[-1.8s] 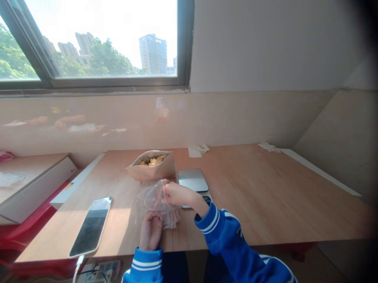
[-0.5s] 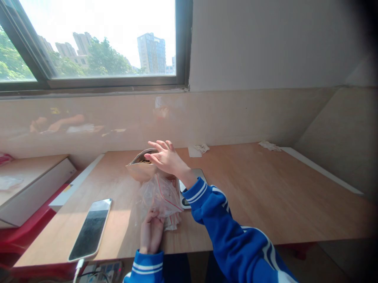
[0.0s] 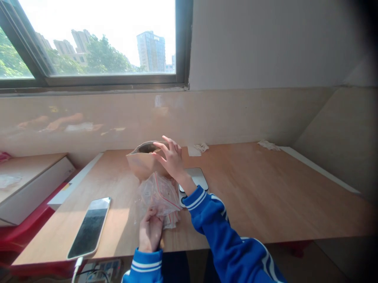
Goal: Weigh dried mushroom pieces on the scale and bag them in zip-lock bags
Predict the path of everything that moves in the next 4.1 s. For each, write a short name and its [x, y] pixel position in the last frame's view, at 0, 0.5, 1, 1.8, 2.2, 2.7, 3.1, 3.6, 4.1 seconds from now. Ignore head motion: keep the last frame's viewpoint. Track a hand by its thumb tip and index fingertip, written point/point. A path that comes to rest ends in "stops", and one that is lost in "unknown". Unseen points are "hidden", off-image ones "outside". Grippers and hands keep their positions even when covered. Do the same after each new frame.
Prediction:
brown paper pouch: [146, 161] [154, 158] [154, 158] [154, 158] [154, 158] [154, 158] [153, 159] [152, 159] [153, 156]
clear zip-lock bag: [157, 197] [160, 195] [168, 203] [160, 200] [159, 203] [168, 200] stops
left hand: [158, 210]/[153, 194] [161, 207]/[158, 194] [158, 197]/[159, 193] [148, 179]/[133, 172] [169, 200]/[165, 189] [145, 160]/[142, 158] unknown
right hand: [155, 154]/[155, 144] [165, 177]/[165, 173] [182, 182]/[181, 181] [212, 193]/[205, 192] [216, 194]/[209, 192] [214, 195]/[208, 194] stops

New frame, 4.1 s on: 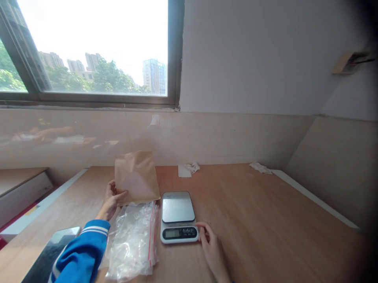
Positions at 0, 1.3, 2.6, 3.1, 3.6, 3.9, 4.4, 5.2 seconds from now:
brown paper pouch: [136, 178] [123, 203] [124, 183] stops
dark dried mushroom piece: hidden hidden [195, 181] [214, 202] [214, 202] [213, 202] [215, 200] [179, 205]
tan dried mushroom piece: hidden hidden [202, 178] hidden hidden hidden hidden [212, 198]
left hand: [128, 191]/[119, 182] [131, 202]/[129, 189] [124, 196]/[112, 194] [120, 194]/[111, 195] stops
right hand: [200, 226]/[194, 227] [137, 202]/[135, 196] [202, 185]/[200, 178] [216, 207]/[213, 197] [213, 205]/[214, 196] [211, 205]/[213, 197] [216, 205]/[215, 199] [189, 205]/[183, 200]

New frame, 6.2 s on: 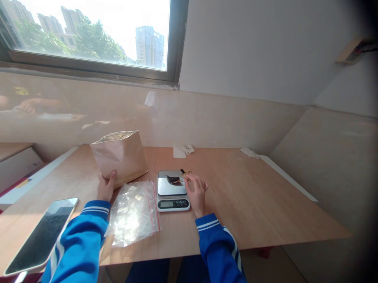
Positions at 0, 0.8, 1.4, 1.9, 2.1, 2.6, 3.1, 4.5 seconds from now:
brown paper pouch: [120, 159] [133, 162] [136, 172] [136, 172] [136, 172] [138, 175] [139, 176] [124, 157]
tan dried mushroom piece: [185, 175] [166, 185] stops
left hand: [115, 172]/[107, 171] [124, 177]/[118, 171] [126, 182]/[125, 171] [126, 184]/[125, 172] [126, 183]/[125, 172] [125, 185]/[126, 172] [123, 186]/[126, 172] [119, 173]/[114, 171]
right hand: [187, 181]/[187, 177] [171, 173]/[164, 164] [142, 173]/[141, 169] [143, 176]/[142, 172] [143, 175]/[141, 174] [154, 176]/[144, 172] [153, 179]/[144, 175] [186, 178]/[186, 179]

